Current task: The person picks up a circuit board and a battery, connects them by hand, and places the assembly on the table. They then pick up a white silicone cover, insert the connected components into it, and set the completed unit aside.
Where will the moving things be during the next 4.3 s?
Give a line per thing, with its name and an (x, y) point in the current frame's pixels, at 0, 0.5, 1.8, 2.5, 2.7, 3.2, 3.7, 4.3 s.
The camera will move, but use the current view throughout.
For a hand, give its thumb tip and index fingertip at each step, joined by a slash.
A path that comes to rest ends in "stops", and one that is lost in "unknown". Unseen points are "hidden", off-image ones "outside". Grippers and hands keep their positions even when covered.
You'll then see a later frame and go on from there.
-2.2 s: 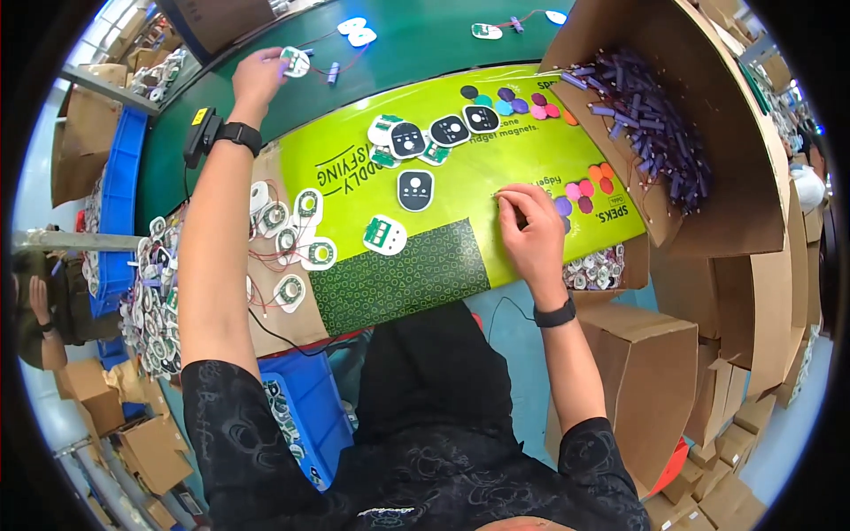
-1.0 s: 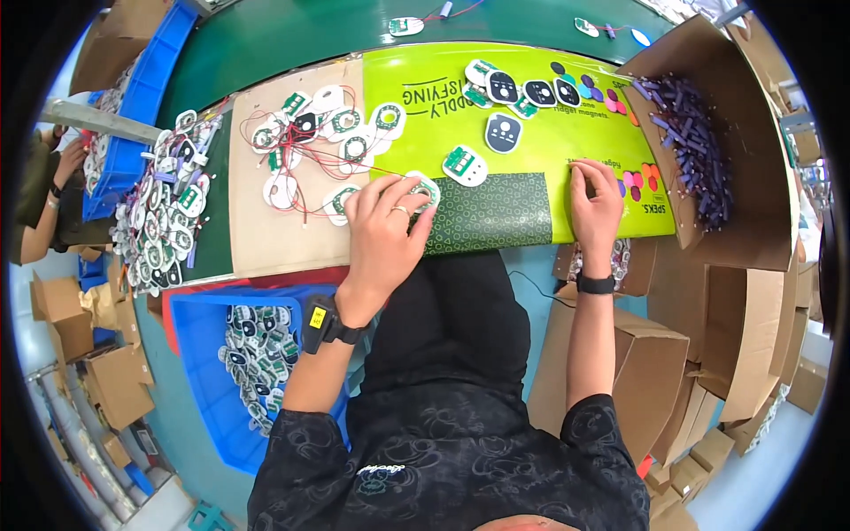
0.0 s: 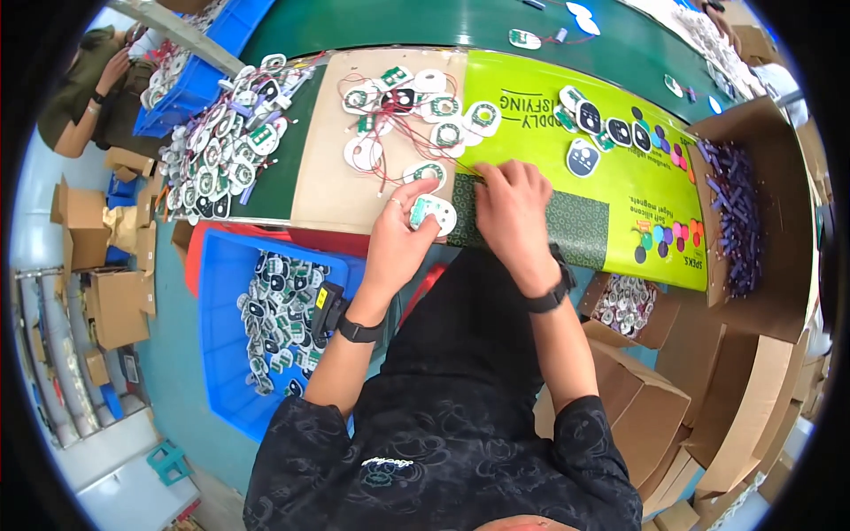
white panel with green circuit board: (433, 214) (417, 197) (512, 177) stops
left hand: (431, 213)/(428, 179) (417, 200)/(414, 172) (511, 169)/(519, 172) (509, 169)/(514, 148) (511, 170)/(515, 148) (510, 169)/(514, 146) stops
right hand: (484, 189)/(482, 169) (587, 200)/(587, 181) (531, 181)/(534, 178) (533, 175)/(537, 166) (533, 172)/(536, 166) (531, 173)/(535, 162) (531, 171)/(532, 160) (528, 168)/(528, 159)

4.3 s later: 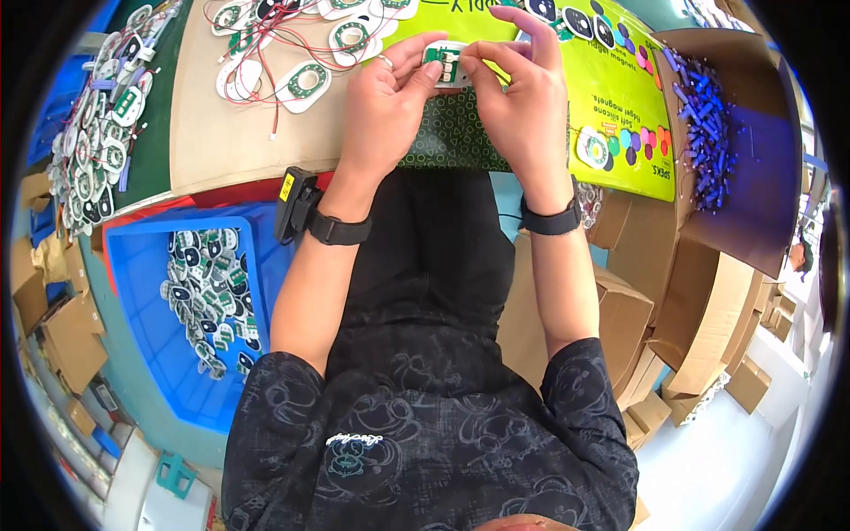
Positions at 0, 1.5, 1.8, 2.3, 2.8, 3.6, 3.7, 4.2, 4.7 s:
white panel with green circuit board: (449, 64) (424, 56) (430, 55) (428, 58) (436, 59) (469, 61) stops
purple cylindrical battery: hidden (641, 106) (636, 113) (590, 130) (583, 126) (545, 138) (539, 140) (494, 157) hidden
left hand: (438, 61)/(446, 37) (403, 59)/(398, 31) (409, 61)/(406, 31) (406, 63)/(406, 32) (413, 62)/(411, 34) (459, 74)/(469, 71) (457, 85)/(461, 78) (460, 83)/(468, 80) (453, 71)/(455, 40)
right hand: (472, 58)/(471, 47) (644, 136)/(642, 121) (667, 159)/(683, 142) (610, 154)/(603, 148) (624, 94)/(625, 112) (502, 104)/(496, 106) (489, 105)/(486, 104) (483, 92)/(482, 86) (482, 93)/(486, 82)

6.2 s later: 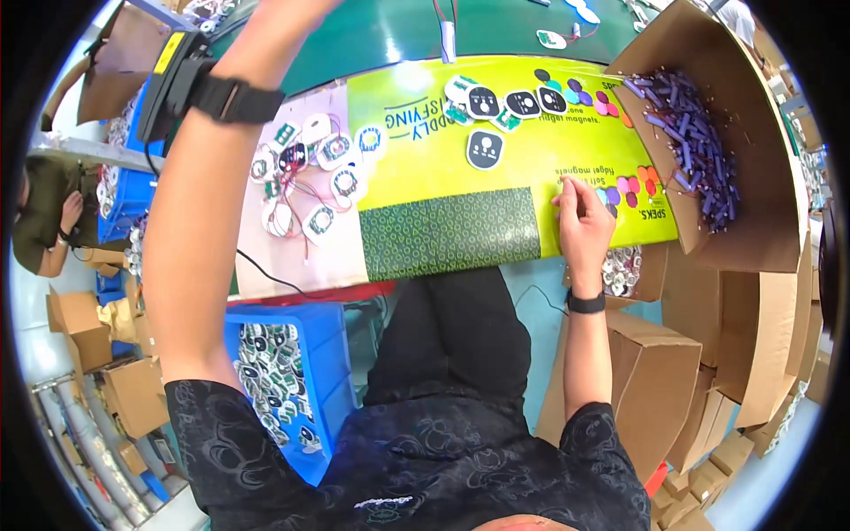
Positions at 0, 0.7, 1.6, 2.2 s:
white panel with green circuit board: hidden outside (330, 11) (330, 11)
white LED module with red wire: hidden (397, 12) (416, 2) (416, 2)
purple cylindrical battery: (448, 41) (360, 5) outside outside
left hand: outside outside (457, 327)/(467, 310) (516, 294)/(546, 307)
right hand: (565, 188)/(564, 181) (559, 192)/(560, 186) (571, 184)/(560, 185) (520, 331)/(536, 299)

